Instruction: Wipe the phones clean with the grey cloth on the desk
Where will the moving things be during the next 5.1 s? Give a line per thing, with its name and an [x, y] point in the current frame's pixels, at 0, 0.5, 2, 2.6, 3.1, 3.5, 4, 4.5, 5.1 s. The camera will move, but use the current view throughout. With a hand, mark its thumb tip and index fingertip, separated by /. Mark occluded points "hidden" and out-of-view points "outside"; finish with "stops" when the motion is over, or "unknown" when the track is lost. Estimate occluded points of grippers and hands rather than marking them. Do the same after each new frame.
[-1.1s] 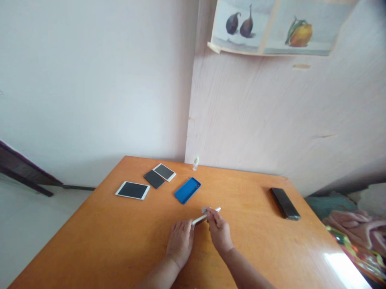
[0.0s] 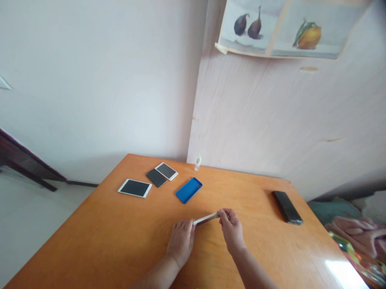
small grey cloth: [220, 214] [220, 211] [218, 211] [223, 226] [224, 229] [225, 225] hidden hidden hidden
left hand: [193, 227]/[195, 224] [193, 228]/[196, 224] [193, 226]/[194, 225] [191, 219]/[191, 223] [192, 218]/[191, 211] [198, 228]/[193, 211] [196, 230]/[195, 212] stops
right hand: [222, 210]/[220, 214] [216, 209]/[217, 214] [220, 206]/[215, 211] [226, 225]/[221, 227] [228, 230]/[225, 227] [231, 224]/[226, 219] [204, 237]/[201, 222] [208, 224]/[205, 212] [205, 217]/[205, 206]

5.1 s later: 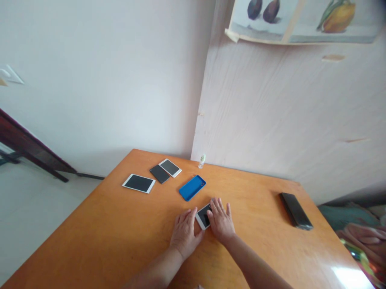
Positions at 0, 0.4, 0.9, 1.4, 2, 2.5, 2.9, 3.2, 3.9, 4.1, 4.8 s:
small grey cloth: hidden hidden hidden hidden [214, 211] [218, 205] [214, 202] hidden hidden hidden hidden
right hand: [208, 216]/[207, 204] [207, 214]/[206, 204] [203, 223]/[202, 209] [202, 238]/[201, 219] [211, 229]/[210, 214] [212, 222]/[212, 210] [209, 220]/[208, 208] [199, 232]/[196, 218] [209, 214]/[209, 204] [201, 226]/[197, 214] [213, 214]/[213, 203]

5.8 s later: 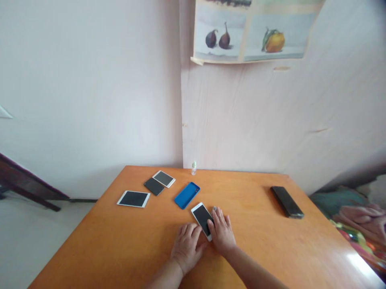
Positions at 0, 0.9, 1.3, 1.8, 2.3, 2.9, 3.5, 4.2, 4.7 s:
white smartphone: [204, 222] [209, 224] [212, 223] stops
small grey cloth: [215, 210] [227, 232] [231, 216] [225, 217] [219, 218] [219, 219] [223, 214] [217, 215] [210, 223]
left hand: [204, 243]/[202, 230] [202, 242]/[202, 224] [207, 244]/[204, 221] [207, 243]/[206, 221] [208, 244]/[202, 222] [203, 242]/[201, 221] [206, 239]/[199, 222] [206, 241]/[200, 225] [207, 242]/[201, 226]
right hand: [209, 224]/[210, 213] [235, 248]/[223, 234] [234, 217]/[230, 213] [219, 240]/[217, 243] [221, 216]/[219, 218] [223, 226]/[215, 222] [229, 217]/[224, 210] [217, 231]/[214, 217] [212, 237]/[208, 222]

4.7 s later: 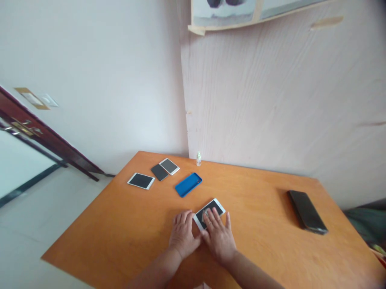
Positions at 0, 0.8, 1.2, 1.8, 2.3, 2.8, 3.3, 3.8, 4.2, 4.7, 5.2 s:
small grey cloth: [206, 215] [213, 198] [215, 198] [211, 205] [211, 217] [202, 224] [200, 221] [205, 208] [198, 213] [197, 219] [197, 218]
right hand: [204, 229]/[204, 214] [208, 210]/[208, 200] [209, 209]/[211, 198] [206, 221]/[208, 207] [209, 235]/[209, 217] [203, 238]/[201, 221] [201, 235]/[198, 220] [204, 221]/[201, 210] [198, 223]/[195, 212] [195, 235]/[193, 222] [198, 237]/[195, 223]

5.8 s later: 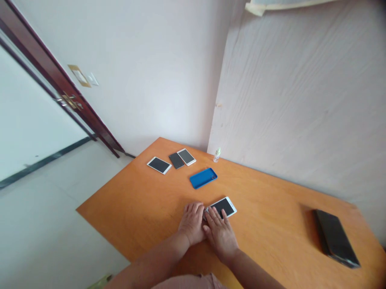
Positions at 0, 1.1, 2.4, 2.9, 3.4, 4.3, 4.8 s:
small grey cloth: [207, 211] [218, 216] [227, 215] [227, 210] [228, 207] [223, 197] [232, 199]
right hand: [206, 228]/[205, 215] [215, 230]/[213, 215] [222, 226]/[223, 212] [224, 223]/[225, 209] [224, 219]/[226, 207] [214, 210]/[216, 198] [222, 213]/[223, 201]

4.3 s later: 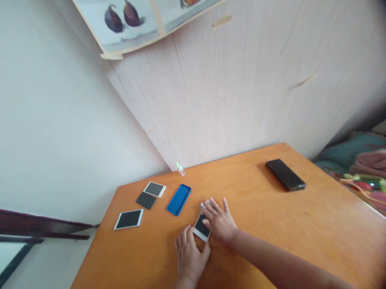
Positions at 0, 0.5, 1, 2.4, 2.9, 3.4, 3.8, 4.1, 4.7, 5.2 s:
small grey cloth: [204, 206] [212, 202] [216, 210] [202, 230] [200, 225] [201, 209] [202, 205] [195, 227] [201, 205] [210, 200]
right hand: [203, 225]/[199, 212] [210, 222]/[206, 210] [215, 229]/[213, 213] [206, 249]/[202, 227] [205, 244]/[200, 226] [202, 229]/[199, 214] [200, 225]/[198, 210] [199, 245]/[194, 225] [200, 225]/[198, 210] [208, 221]/[206, 207]

